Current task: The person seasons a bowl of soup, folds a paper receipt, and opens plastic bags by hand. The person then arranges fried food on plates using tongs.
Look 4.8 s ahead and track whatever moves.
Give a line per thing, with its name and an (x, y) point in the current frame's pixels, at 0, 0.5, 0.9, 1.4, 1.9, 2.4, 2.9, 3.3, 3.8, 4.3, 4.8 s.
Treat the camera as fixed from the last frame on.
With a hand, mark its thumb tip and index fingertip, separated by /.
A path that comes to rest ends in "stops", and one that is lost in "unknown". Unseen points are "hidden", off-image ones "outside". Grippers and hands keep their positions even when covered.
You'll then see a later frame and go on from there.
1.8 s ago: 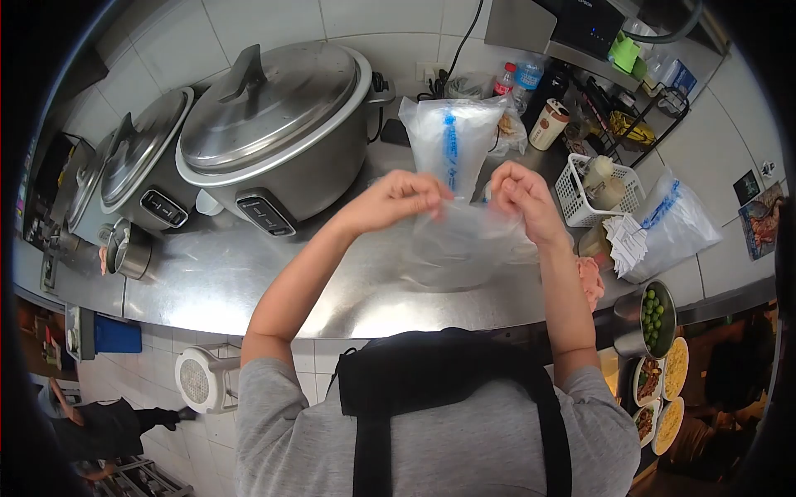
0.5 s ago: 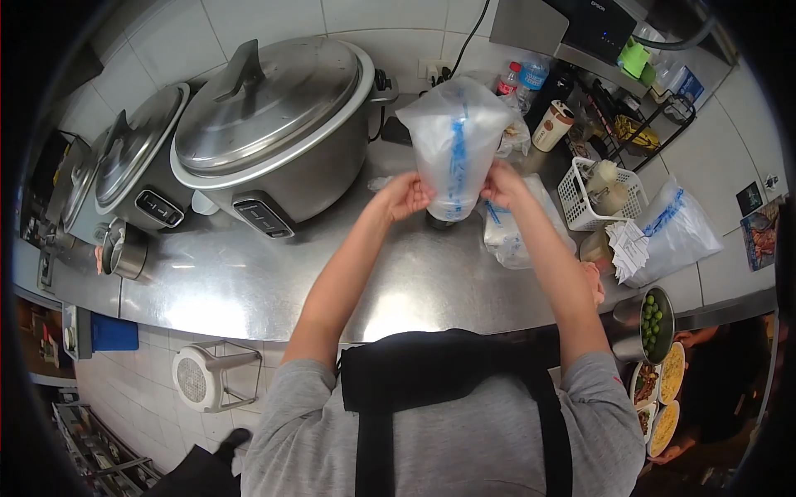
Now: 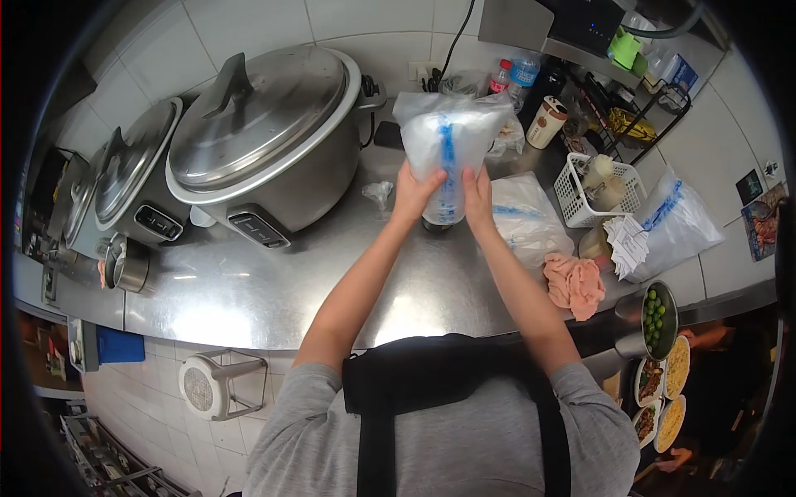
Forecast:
clear plastic bag with blue print: hidden hidden hidden (568, 262) (458, 281) (381, 277) (440, 283) (452, 242) (445, 125) (451, 139) (451, 157)
left hand: (446, 173)/(433, 152) (418, 222)/(414, 206) (510, 296)/(519, 282) (537, 293)/(541, 252) (456, 254)/(466, 241) (358, 244)/(354, 203) (434, 267)/(418, 255) (415, 181)/(422, 208) (428, 110)/(438, 113) (410, 128)/(420, 127) (451, 187)/(437, 167)
right hand: (467, 169)/(468, 150) (475, 223)/(483, 200) (544, 242)/(544, 235) (615, 253)/(612, 250) (507, 252)/(501, 223) (427, 241)/(435, 235) (458, 226)/(456, 229) (502, 202)/(499, 211) (496, 146)/(488, 147) (502, 152)/(493, 150) (460, 196)/(470, 175)

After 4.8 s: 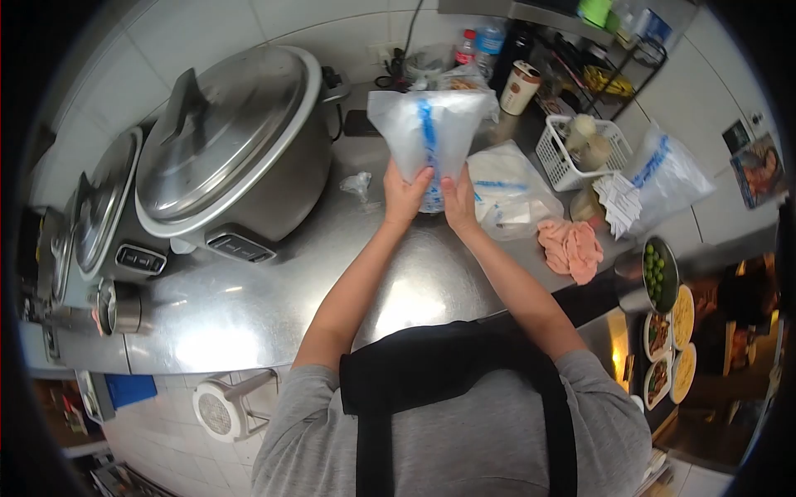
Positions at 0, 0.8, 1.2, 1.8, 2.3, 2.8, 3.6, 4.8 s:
clear plastic bag with blue print: hidden hidden hidden (570, 230) (461, 269) (428, 271) (437, 245) (425, 100)
left hand: (433, 170)/(414, 150) (510, 265)/(516, 260) (524, 246)/(537, 226) (538, 244)/(539, 212) (430, 266)/(439, 255) (410, 253)/(416, 234) (393, 175)/(391, 208) (412, 115)/(410, 96)
right hand: (444, 178)/(450, 153) (523, 218)/(523, 212) (539, 205)/(539, 203) (608, 214)/(602, 218) (477, 233)/(462, 212) (424, 241)/(434, 232) (499, 184)/(494, 198) (472, 116)/(463, 105)

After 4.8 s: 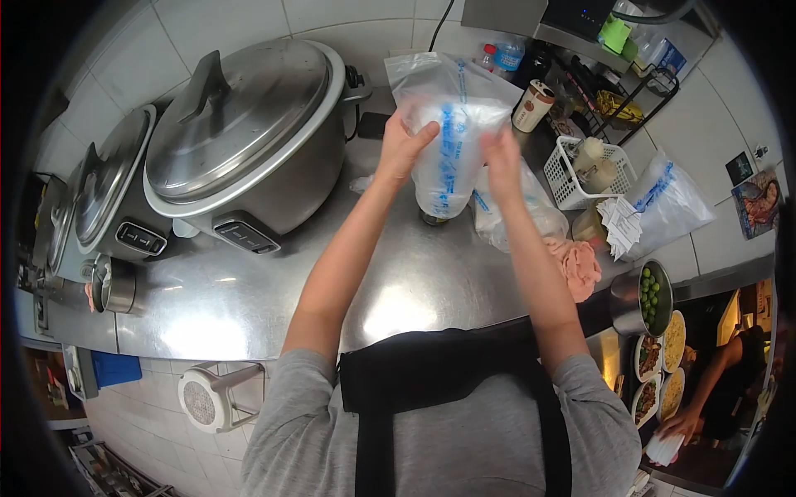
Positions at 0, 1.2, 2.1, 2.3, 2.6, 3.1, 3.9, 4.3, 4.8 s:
clear plastic bag with blue print: (450, 109) (445, 141) (445, 148) stops
clear plastic bag with blue print: hidden hidden hidden hidden hidden (571, 251) (428, 271) (410, 275) (386, 269)
left hand: (435, 122)/(433, 104) (441, 167)/(434, 155) (502, 270)/(511, 263) (519, 253)/(519, 233) (526, 233)/(530, 209) (534, 265)/(547, 209) (402, 252)/(408, 232) (406, 234)/(403, 219) (382, 231)/(390, 237)
right hand: (491, 130)/(482, 118) (441, 177)/(469, 154) (565, 249)/(569, 244) (537, 236)/(536, 231) (538, 224)/(537, 219) (621, 232)/(618, 229) (445, 245)/(446, 215) (419, 240)/(424, 237) (447, 228)/(444, 232)

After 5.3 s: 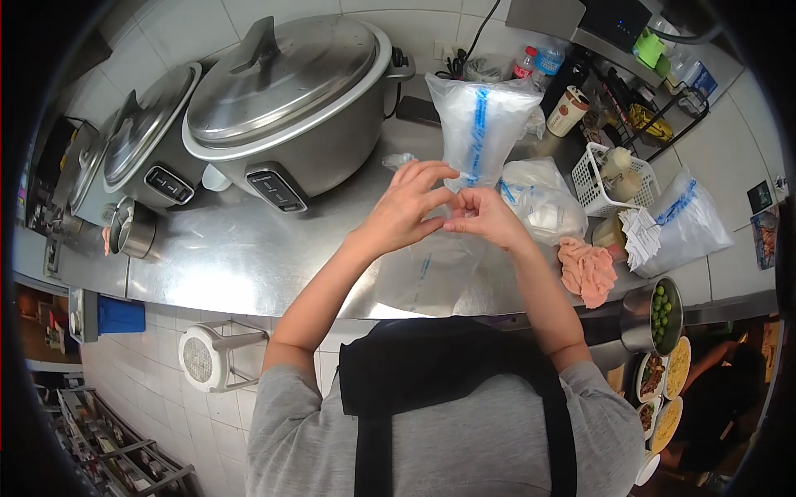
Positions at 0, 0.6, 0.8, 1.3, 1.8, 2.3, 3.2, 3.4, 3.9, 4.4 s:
clear plastic bag with blue print: (429, 263) (483, 253) (478, 258) (501, 229) (523, 153) (483, 135) (483, 124) stops
left hand: (443, 218)/(449, 207) (470, 232)/(469, 224) (476, 231)/(475, 222) (469, 219)/(444, 224) (463, 64)/(479, 82) (453, 117)/(463, 123) (471, 147)/(465, 137) (467, 156)/(463, 144) (439, 224)/(443, 208) (515, 248)/(522, 244)
right hand: (445, 227)/(457, 219) (506, 205)/(506, 190) (500, 229)/(500, 206) (532, 198)/(523, 201) (574, 94)/(566, 96) (518, 138)/(511, 134) (480, 154)/(497, 139) (483, 161)/(498, 143) (565, 228)/(567, 221) (549, 226)/(550, 224)

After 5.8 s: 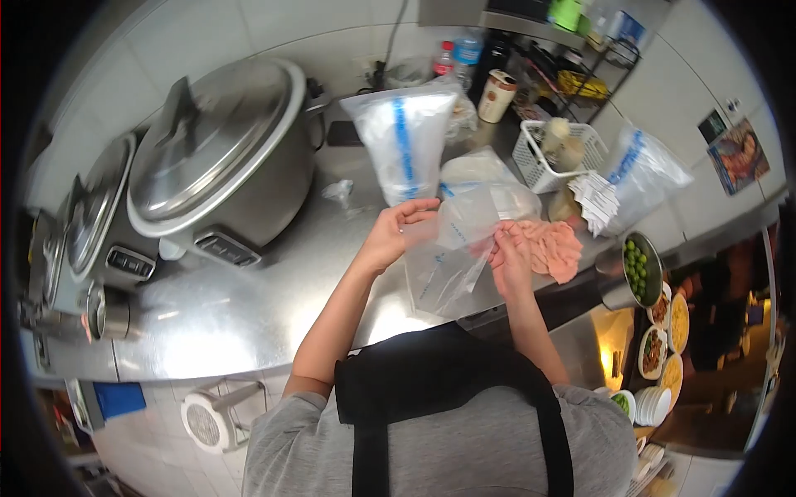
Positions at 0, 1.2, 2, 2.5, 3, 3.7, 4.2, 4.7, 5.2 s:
clear plastic bag with blue print: (450, 248) (362, 264) (407, 266) (431, 195) (404, 138) (408, 101) (396, 124) (398, 145) (395, 145)
left hand: (436, 228)/(438, 205) (348, 227)/(349, 195) (397, 236)/(390, 235) (377, 119)/(381, 135) (380, 130)/(391, 132) (398, 135)/(393, 125) (381, 112)/(370, 89) (387, 175)/(382, 166) (507, 406)/(516, 402)
right hand: (500, 229)/(496, 227) (403, 233)/(415, 227) (418, 238)/(417, 222) (472, 132)/(466, 133) (443, 133)/(439, 133) (414, 143)/(426, 125) (434, 104)/(432, 91) (422, 177)/(430, 164) (525, 246)/(526, 240)

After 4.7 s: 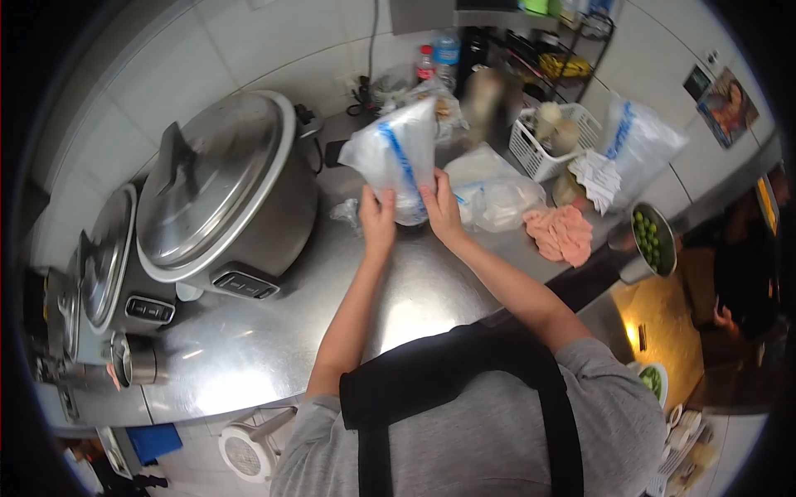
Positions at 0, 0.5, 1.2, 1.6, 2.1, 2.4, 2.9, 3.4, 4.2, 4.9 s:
clear plastic bag with blue print: hidden hidden hidden hidden (508, 207) (551, 214) (505, 268) (439, 259) (432, 269) (452, 277)
left hand: (390, 190)/(383, 181) (536, 400)/(544, 395) (525, 311)/(530, 301) (437, 315)/(439, 304) (486, 306)/(495, 292) (487, 291)/(493, 273) (492, 238)/(489, 219) (422, 252)/(422, 254) (417, 262)/(412, 259) (415, 271)/(411, 267)
right hand: (424, 186)/(430, 171) (535, 236)/(535, 230) (556, 237)/(563, 234) (554, 237)/(558, 229) (531, 197)/(529, 193) (582, 210)/(581, 206) (551, 236)/(545, 236) (464, 237)/(458, 228) (439, 226)/(445, 223) (474, 228)/(474, 231)

